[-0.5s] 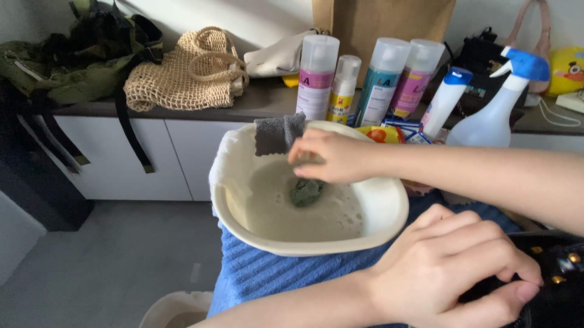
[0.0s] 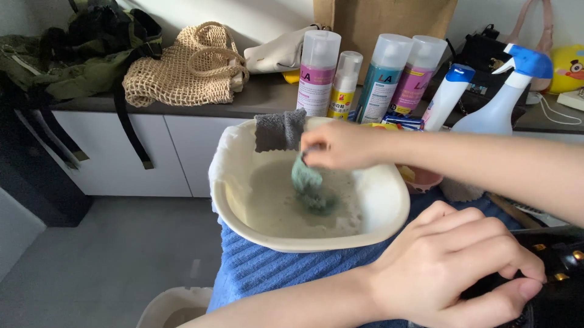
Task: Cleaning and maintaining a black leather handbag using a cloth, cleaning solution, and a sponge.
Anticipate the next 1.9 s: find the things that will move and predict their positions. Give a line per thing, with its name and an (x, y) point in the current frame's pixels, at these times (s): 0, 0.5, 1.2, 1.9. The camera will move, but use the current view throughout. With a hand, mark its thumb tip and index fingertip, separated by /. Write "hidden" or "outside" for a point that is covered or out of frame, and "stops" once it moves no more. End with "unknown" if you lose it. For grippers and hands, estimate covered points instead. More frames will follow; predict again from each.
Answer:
green-gray cleaning cloth: (309, 185) (304, 186) (314, 178) (326, 177)
right hand: (307, 159)/(311, 164) (320, 173)/(316, 160) (319, 161)/(314, 156) (302, 170)/(324, 170)

